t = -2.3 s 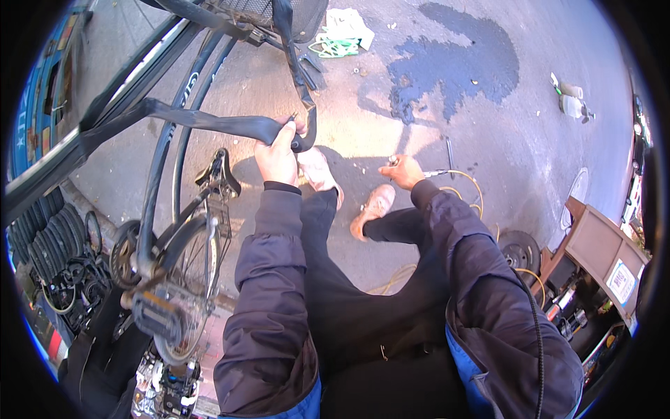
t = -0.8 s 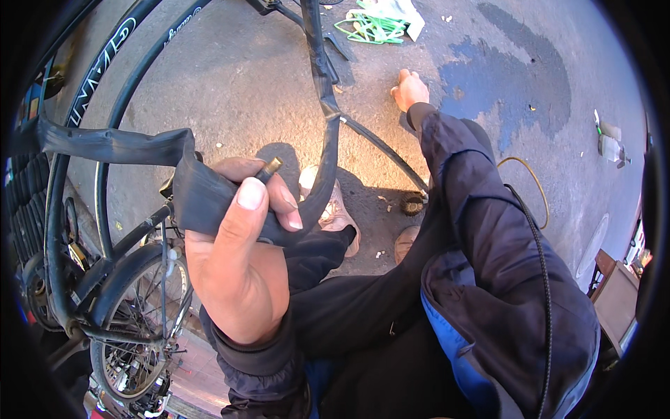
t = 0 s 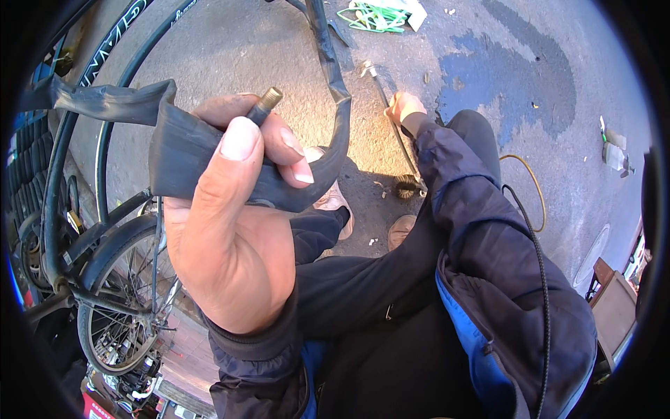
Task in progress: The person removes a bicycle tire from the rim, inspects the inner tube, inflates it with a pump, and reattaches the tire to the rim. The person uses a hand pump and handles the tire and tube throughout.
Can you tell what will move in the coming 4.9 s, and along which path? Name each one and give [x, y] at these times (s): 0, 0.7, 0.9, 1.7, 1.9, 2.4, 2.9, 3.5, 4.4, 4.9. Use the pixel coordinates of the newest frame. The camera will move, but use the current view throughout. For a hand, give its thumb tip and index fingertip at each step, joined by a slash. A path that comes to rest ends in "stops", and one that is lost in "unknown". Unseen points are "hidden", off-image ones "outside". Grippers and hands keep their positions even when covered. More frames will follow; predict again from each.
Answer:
black bicycle inner tube: [188, 152] [194, 115] [197, 71] [205, 51] [208, 51] [206, 56] [237, 53] [232, 49] [211, 52] [211, 53]
small metal valve tool: hidden hidden hidden [392, 38] [378, 42] hidden hidden [357, 18] [340, 32] [346, 35]
left hand: [217, 144]/[249, 97] [241, 107]/[248, 90] [243, 67]/[255, 54] [254, 51]/[271, 38] [257, 53]/[273, 38] [267, 53]/[275, 43] [311, 53]/[323, 48] [301, 40]/[321, 20] [258, 29]/[285, 41] [262, 31]/[285, 48]
right hand: [388, 110]/[396, 108] [357, 80]/[357, 79] [364, 37]/[353, 28] [329, 39]/[315, 25] [319, 45]/[305, 31] [335, 52]/[309, 15] [358, 66]/outside [352, 19]/[338, 8] [380, 33]/[366, 18] [381, 37]/[371, 18]

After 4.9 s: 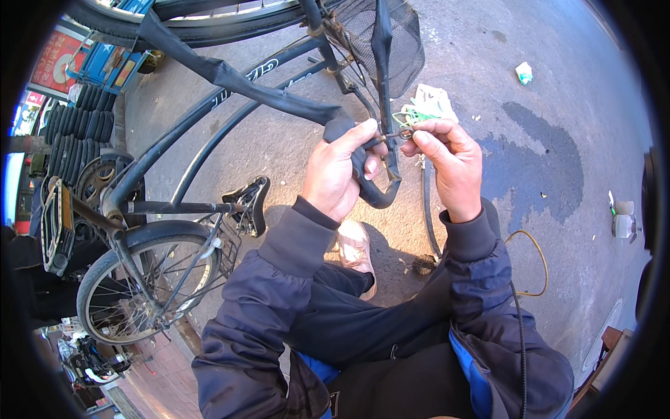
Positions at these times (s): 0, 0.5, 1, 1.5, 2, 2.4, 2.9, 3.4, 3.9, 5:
black bicycle inner tube: [337, 124] [336, 124] [338, 125] [344, 127] [344, 127] [349, 131] [349, 130] [354, 130] [352, 130] [361, 134]
small metal valve tool: [404, 134] [403, 135] [402, 138] [407, 140] [406, 145] [410, 155] [408, 151] [409, 155] [412, 153] [406, 164]
left hand: [367, 122]/[374, 134] [367, 123]/[373, 135] [371, 128]/[375, 137] [380, 138]/[384, 138] [382, 142]/[384, 141] [392, 154]/[389, 151] [392, 153]/[389, 151] [396, 153]/[395, 154] [394, 153]/[392, 152] [399, 164]/[399, 163]
right hand: [420, 137]/[417, 126] [422, 138]/[417, 127] [420, 141]/[415, 129] [424, 142]/[419, 133] [422, 148]/[418, 137] [418, 140]/[420, 167] [418, 140]/[416, 161] [420, 145]/[419, 166] [408, 168]/[411, 138] [411, 165]/[404, 151]

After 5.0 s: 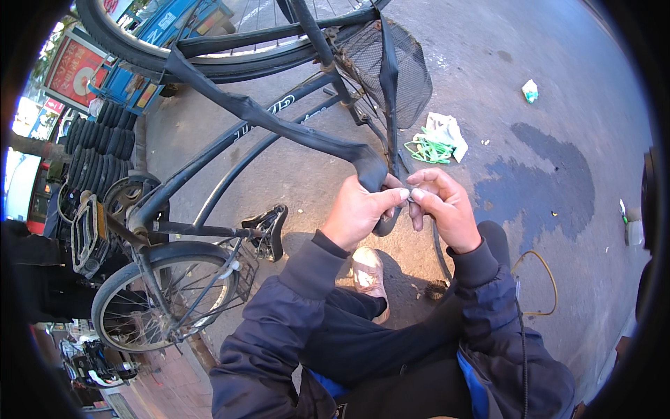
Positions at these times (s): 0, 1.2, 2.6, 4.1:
black bicycle inner tube: [370, 168] [382, 180] [354, 165] [374, 174]
air inflator with gauge and hose: [439, 251] [439, 251] [434, 223] [414, 235]
small metal valve tool: [410, 194] hidden [451, 191] [451, 191]
left hand: [404, 195]/[405, 193] [407, 202]/[399, 209] [385, 176]/[382, 182] [396, 193]/[402, 193]
right hand: [416, 195]/[410, 181] [417, 195]/[412, 215] [433, 229]/[440, 228] [407, 206]/[407, 201]

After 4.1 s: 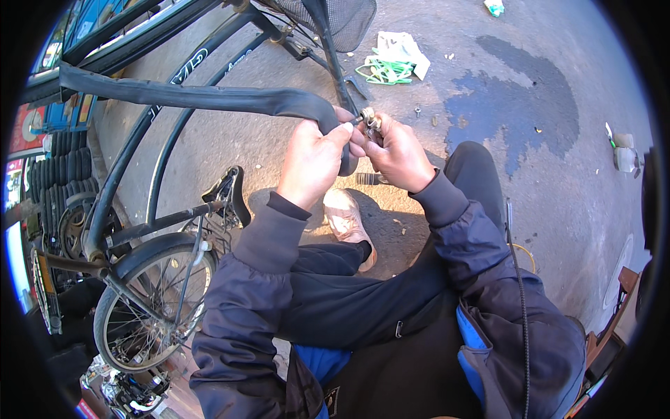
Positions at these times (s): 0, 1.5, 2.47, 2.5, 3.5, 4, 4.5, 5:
black bicycle inner tube: [312, 108] [306, 113] [304, 111] [304, 114] [294, 104] [275, 102] [285, 127] [265, 124]
air inflator with gauge and hose: [377, 173] [365, 156] [362, 149] [362, 149] [381, 165] [369, 159] [378, 155] [385, 154]
left hand: [344, 125]/[353, 124] [343, 140]/[346, 145] [348, 132]/[348, 135] [349, 131]/[349, 134] [344, 115]/[340, 124] [327, 110]/[328, 118] [354, 121]/[356, 123] [363, 138]/[359, 124]
right hand: [365, 138]/[364, 132] [349, 169]/[365, 149] [348, 174]/[352, 141] [348, 172]/[351, 140] [391, 184]/[391, 163] [393, 184]/[395, 181] [384, 190]/[390, 178] [387, 185]/[387, 179]

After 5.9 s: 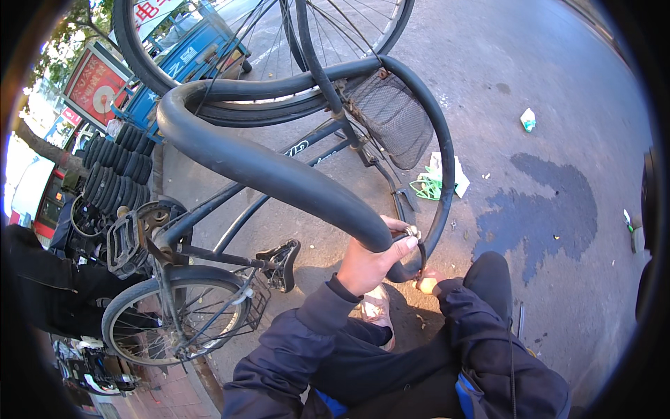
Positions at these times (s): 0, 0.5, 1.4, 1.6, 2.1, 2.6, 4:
black bicycle inner tube: [356, 218] [359, 221] [356, 225] [355, 226] [357, 225] [367, 220] [388, 194]
air inflator with gauge and hose: [423, 258] [422, 259] [407, 260] [415, 260] [416, 262] [413, 242] [562, 327]
right hand: [415, 284]/[418, 283] [414, 285]/[418, 282] [416, 284]/[417, 278] [420, 286]/[420, 282] [425, 251]/[425, 248] [398, 252]/[395, 246] [587, 289]/[591, 302]

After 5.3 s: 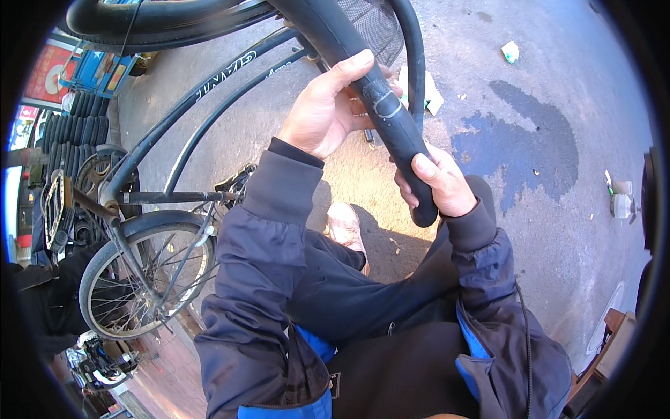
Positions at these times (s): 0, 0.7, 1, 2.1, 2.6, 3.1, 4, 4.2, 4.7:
black bicycle inner tube: [361, 75] [350, 75] [344, 73] [412, 269] [411, 275] [371, 245] [398, 97] [395, 89] [393, 83]
left hand: [358, 55]/[382, 68] [365, 75]/[369, 90] [362, 76]/[366, 91] [187, 223]/[323, 174] unknown
right hand: [419, 156]/[401, 161] [394, 187]/[381, 161] [383, 200]/[383, 164] [421, 292]/[395, 246] [411, 324]/[386, 259] [403, 275]/[413, 210] [459, 212]/[456, 193] [461, 188]/[448, 188] [466, 178]/[448, 162]

